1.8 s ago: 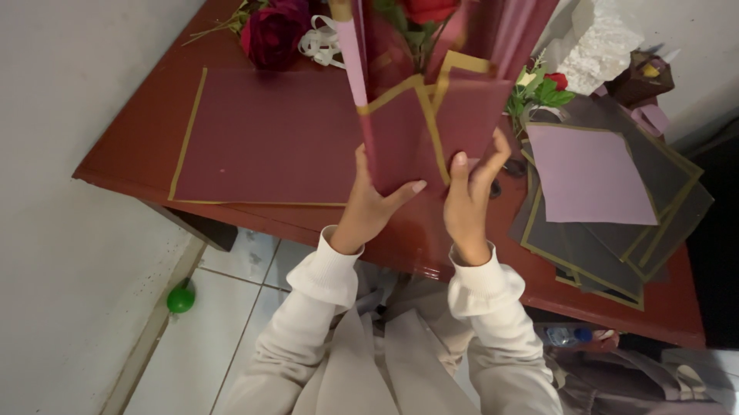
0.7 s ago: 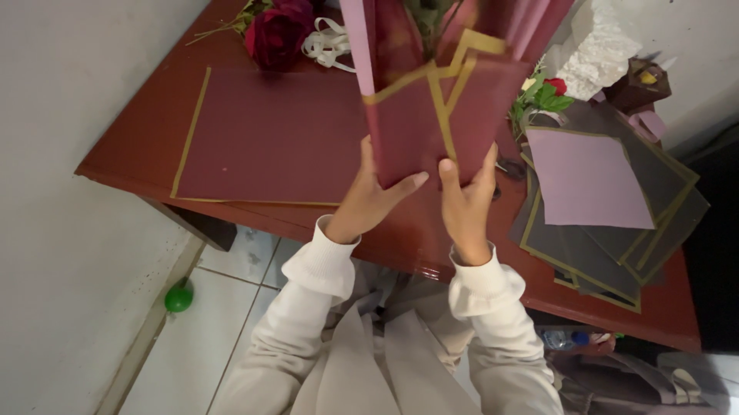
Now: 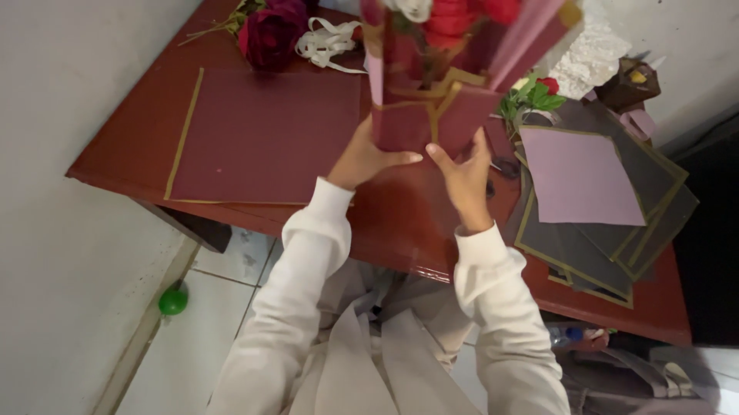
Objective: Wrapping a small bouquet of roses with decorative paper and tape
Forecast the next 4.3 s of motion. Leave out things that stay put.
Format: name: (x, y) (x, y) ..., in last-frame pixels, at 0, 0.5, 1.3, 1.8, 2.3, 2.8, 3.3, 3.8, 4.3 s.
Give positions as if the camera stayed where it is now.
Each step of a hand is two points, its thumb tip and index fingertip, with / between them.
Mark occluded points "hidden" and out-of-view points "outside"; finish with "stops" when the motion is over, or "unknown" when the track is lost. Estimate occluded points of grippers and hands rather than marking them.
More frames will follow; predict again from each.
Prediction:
rose bouquet in pink and maroon wrap: (441, 69) (440, 66) (430, 66) (422, 71) (418, 73) (427, 70) (442, 69) (418, 104) (440, 128)
small maroon gold-edged paper: (402, 127) (409, 114) (400, 117) (395, 120) (393, 119) (400, 113) (410, 106) (393, 113) (318, 119)
small maroon gold-edged paper: (465, 115) (463, 109) (453, 110) (447, 112) (445, 112) (454, 108) (464, 105) (456, 112) (538, 127)
left hand: (423, 163)/(410, 112) (407, 117)/(390, 104) (378, 93)/(389, 92) (378, 89)/(381, 96) (357, 97)/(368, 92) (371, 107)/(376, 110) (415, 132)/(393, 104) (406, 135)/(392, 129) (322, 133)/(289, 112)
right hand: (426, 144)/(457, 112) (428, 139)/(456, 109) (424, 141)/(462, 122) (419, 144)/(448, 119) (426, 139)/(437, 121) (432, 137)/(444, 124) (436, 130)/(454, 117) (441, 124)/(450, 127) (524, 146)/(550, 141)

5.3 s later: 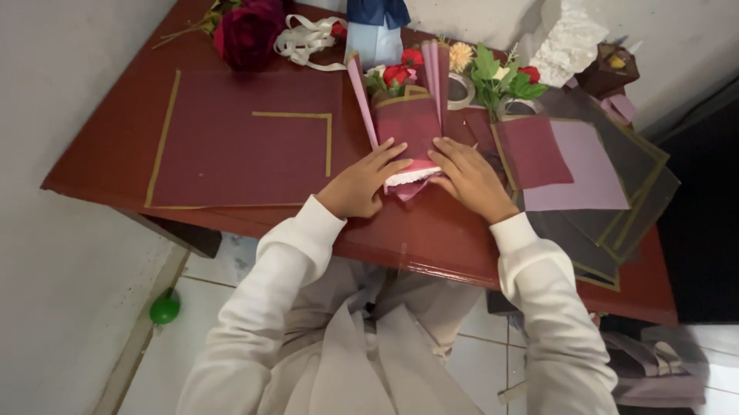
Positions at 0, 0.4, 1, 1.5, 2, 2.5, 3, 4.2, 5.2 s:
rose bouquet in pink and maroon wrap: (405, 118) (404, 115) (401, 114) (402, 114) (402, 113) (409, 121) (482, 88) (504, 73) (582, 56)
left hand: (372, 195)/(411, 163) (401, 195)/(412, 153) (403, 170)/(401, 147) (412, 203)/(407, 151) (400, 192)/(410, 151) (411, 189)/(417, 167) (418, 172)/(398, 117) (438, 179)/(422, 117) (380, 17)/(344, 26)
right hand: (428, 177)/(426, 152) (430, 168)/(425, 145) (422, 195)/(427, 142) (427, 177)/(424, 149) (425, 172)/(423, 147) (432, 198)/(420, 163) (466, 178)/(463, 162) (461, 147)/(488, 115) (520, 127)/(541, 113)

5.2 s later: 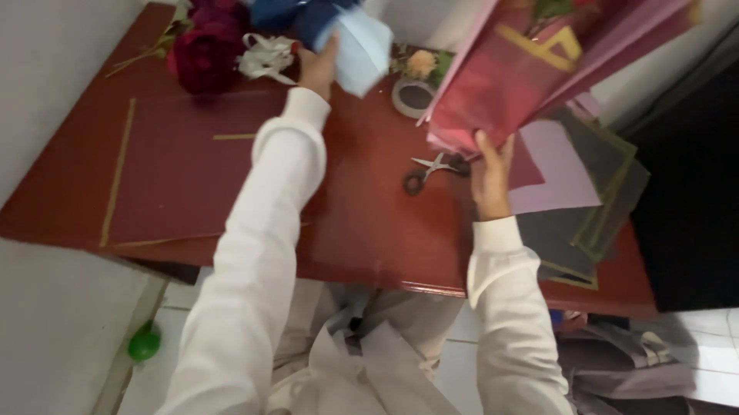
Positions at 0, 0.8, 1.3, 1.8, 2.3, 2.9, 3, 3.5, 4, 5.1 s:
rose bouquet in pink and maroon wrap: (522, 63) (372, 116) (324, 132) (331, 121) (331, 121) (331, 121) (331, 121) (331, 121) (336, 125) (334, 129)
small maroon gold-edged paper: (234, 159) (234, 159) (234, 159) (227, 152) (274, 153) (300, 141) (299, 140) (312, 141) (329, 143) (328, 141)
blue wrapped bouquet: (323, 25) (263, 36) stops
left hand: (335, 32)/(302, 41) (264, 79)/(253, 72) (232, 168)/(212, 162) (231, 149)/(213, 138) (281, 137)/(274, 125) (343, 162)/(319, 128) (344, 159)/(323, 129) (352, 170)/(325, 139) (349, 161)/(314, 140) (335, 155)/(318, 136)
right hand: (479, 133)/(499, 117) (400, 151)/(398, 148) (359, 152)/(385, 155) (373, 164)/(393, 144) (346, 150)/(357, 118) (354, 141)/(357, 131) (349, 145)/(356, 130) (348, 159)/(363, 131) (356, 148)/(368, 126) (363, 145)/(371, 139)

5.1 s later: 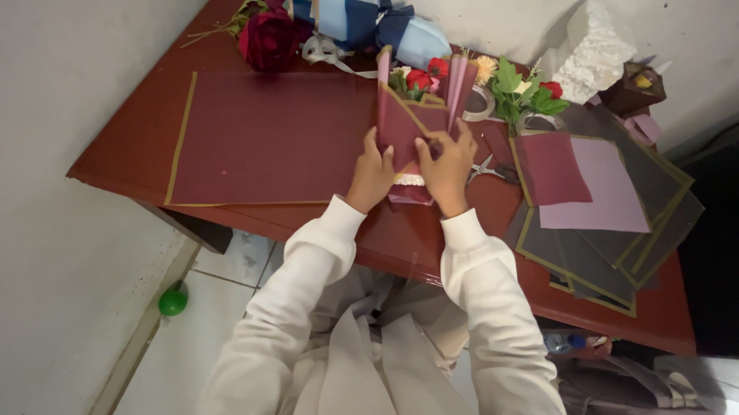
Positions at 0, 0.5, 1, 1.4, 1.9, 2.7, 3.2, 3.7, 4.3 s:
rose bouquet in pink and maroon wrap: (416, 121) (426, 103) (468, 72) (478, 79) (488, 84) (472, 81) (462, 79) (456, 81) (451, 81)
small maroon gold-edged paper: (403, 133) (408, 119) (425, 109) (433, 108) (442, 116) (419, 104) (412, 102) (413, 104) (411, 110)
left hand: (390, 149)/(376, 128) (402, 136)/(387, 121) (403, 136)/(392, 104) (415, 129)/(394, 90) (409, 120)/(401, 108) (401, 126)/(388, 109) (404, 141)/(390, 119) (397, 151)/(388, 134) (399, 161)/(387, 141)
right hand: (420, 143)/(429, 138) (427, 139)/(436, 125) (450, 136)/(463, 119) (459, 128)/(498, 114) (436, 138)/(506, 121) (418, 145)/(499, 117) (421, 142)/(498, 108) (428, 141)/(500, 107) (428, 144)/(499, 107)

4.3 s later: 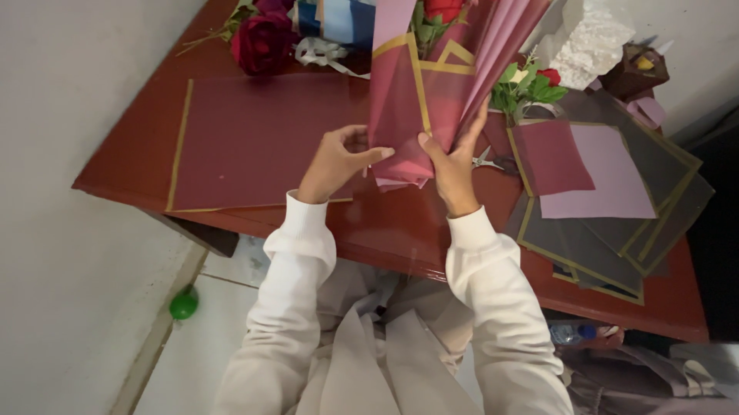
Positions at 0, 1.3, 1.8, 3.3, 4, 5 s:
rose bouquet in pink and maroon wrap: (435, 71) (421, 75) (413, 91) (380, 117) stops
small maroon gold-edged paper: (400, 104) (391, 110) (388, 115) (308, 147) stops
roll of clear tape: (471, 94) (471, 94) (471, 94) (467, 132) (452, 142) (448, 140)
left hand: (391, 155)/(379, 137) (391, 160)/(383, 136) (383, 155)/(373, 143) (457, 104)/(455, 114) (451, 116)/(441, 126) (450, 116)/(439, 127)
right hand: (421, 137)/(490, 96) (410, 143)/(488, 81) (408, 138)/(467, 91) (502, 147)/(491, 138) (479, 152)/(466, 129) (470, 160)/(468, 135)

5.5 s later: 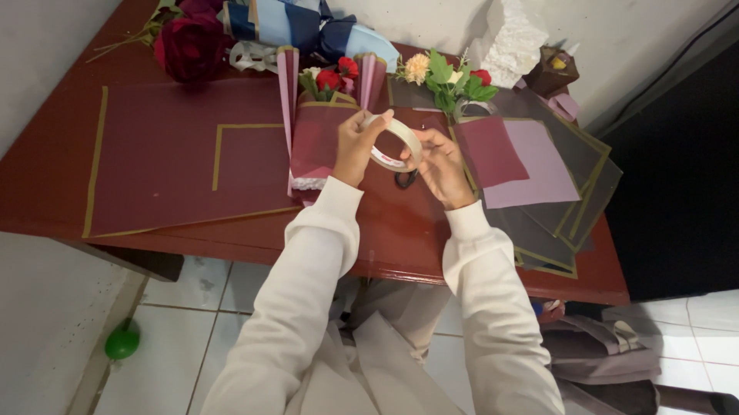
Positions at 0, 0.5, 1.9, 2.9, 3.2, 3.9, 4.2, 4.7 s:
roll of clear tape: (393, 144) (392, 144) (393, 145) (393, 146) (393, 144) (419, 119) stops
left hand: (389, 115)/(380, 129) (386, 112)/(376, 130) (386, 113)/(377, 132) (394, 119)/(382, 131) (389, 116)/(379, 131) (431, 153)/(426, 144) (428, 156)/(428, 144) (419, 153)/(422, 145)
right hand: (421, 152)/(412, 136) (422, 149)/(408, 134) (419, 154)/(408, 139) (419, 155)/(412, 142) (420, 160)/(412, 141) (450, 127)/(444, 109) (442, 131)/(437, 121) (444, 126)/(446, 111)

